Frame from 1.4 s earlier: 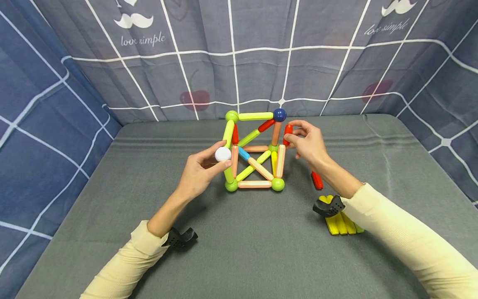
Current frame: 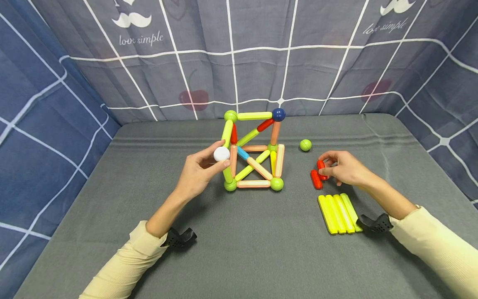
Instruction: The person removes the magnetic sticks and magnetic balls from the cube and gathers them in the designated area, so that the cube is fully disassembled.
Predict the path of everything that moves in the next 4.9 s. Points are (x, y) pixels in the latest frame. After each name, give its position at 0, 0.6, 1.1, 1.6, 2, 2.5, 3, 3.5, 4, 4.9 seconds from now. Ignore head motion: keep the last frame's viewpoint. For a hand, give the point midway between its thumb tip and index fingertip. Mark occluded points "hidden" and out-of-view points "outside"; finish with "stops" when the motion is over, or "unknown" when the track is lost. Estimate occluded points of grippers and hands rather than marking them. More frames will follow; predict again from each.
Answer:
long peach magnetic stick: (279, 161) (279, 161) (279, 161) (279, 161) (279, 161) (279, 161) (282, 158) (289, 158) (299, 165) (350, 192)
right hand: (319, 168) (320, 174) (319, 168) (284, 159) (275, 170) (276, 170) (278, 167) (284, 165) (294, 157) (343, 182)

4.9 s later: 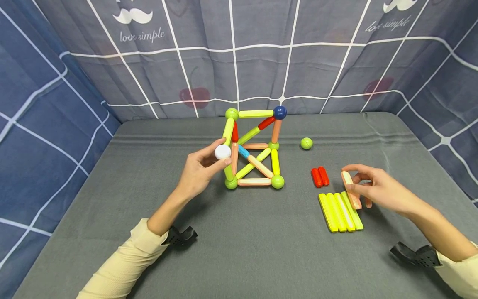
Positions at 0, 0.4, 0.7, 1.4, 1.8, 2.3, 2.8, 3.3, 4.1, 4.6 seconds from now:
long peach magnetic stick: (351, 190) (358, 200) (359, 206) (362, 210) (361, 211) (358, 206) stops
short blue magnetic stick: (243, 151) (243, 151) (243, 151) (243, 151) (243, 151) (243, 151) (243, 151) (243, 151) (244, 146) (255, 139)
right hand: (344, 180) (350, 191) (350, 194) (351, 198) (352, 197) (353, 189) (303, 165) (254, 156) (249, 152) (256, 149)

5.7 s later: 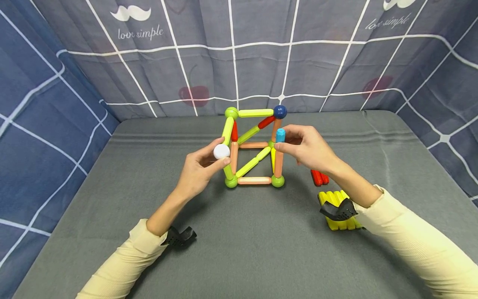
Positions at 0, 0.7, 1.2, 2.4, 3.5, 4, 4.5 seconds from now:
short blue magnetic stick: (281, 136) (284, 132) (291, 139) (327, 160) (330, 173) stops
right hand: (274, 143) (277, 140) (285, 147) (322, 158) (328, 171) stops

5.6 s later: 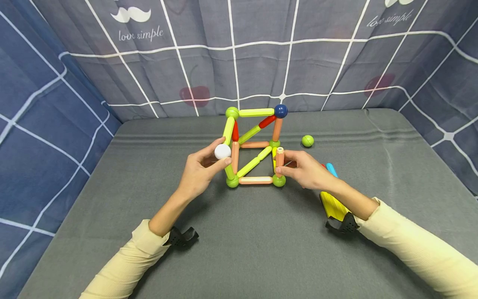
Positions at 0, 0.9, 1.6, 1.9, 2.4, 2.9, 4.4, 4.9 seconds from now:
long peach magnetic stick: (280, 161) (288, 159) (323, 162) (337, 169) (361, 181) (368, 201) (363, 194) (363, 194)
white magnetic ball: (223, 152) (222, 152) (222, 152) (223, 152) (223, 152) (222, 152) (242, 165) (248, 167)
left hand: (225, 150) (224, 150) (225, 150) (225, 150) (225, 150) (225, 150) (245, 165) (247, 164)
right hand: (275, 169) (282, 167) (317, 154) (332, 161) (353, 174) (359, 189) (284, 182) (269, 168)

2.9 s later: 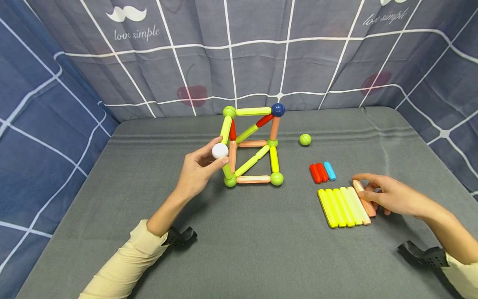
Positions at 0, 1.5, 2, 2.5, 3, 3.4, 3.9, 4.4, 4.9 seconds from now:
long peach magnetic stick: (364, 199) (358, 191) stops
magnetic stick-and-ball cube: (252, 148) (254, 154) (254, 155) (252, 154) (252, 153) (251, 154) (248, 161) (247, 170) (247, 171)
white magnetic ball: (220, 151) (239, 164) (246, 166) (244, 168) (244, 167) (244, 168) (264, 171) (279, 171) (281, 171)
left hand: (222, 149) (242, 164) (244, 163) (234, 154) (217, 126) (222, 123) (218, 139) (223, 163) (225, 167)
right hand: (357, 187) (281, 181) (266, 167) (241, 169) (241, 169) (236, 172) (258, 173) (274, 176) (271, 178)

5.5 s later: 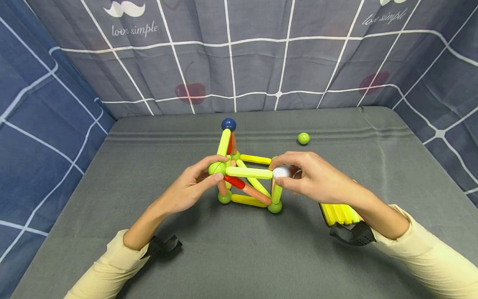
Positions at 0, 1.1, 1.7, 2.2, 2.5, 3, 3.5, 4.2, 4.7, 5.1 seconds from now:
white magnetic ball: (282, 173) (299, 160) (319, 130) (317, 138) stops
right hand: (274, 179) (291, 163) (315, 129) (316, 135) (316, 136) (316, 131) (297, 154) (272, 194) stops

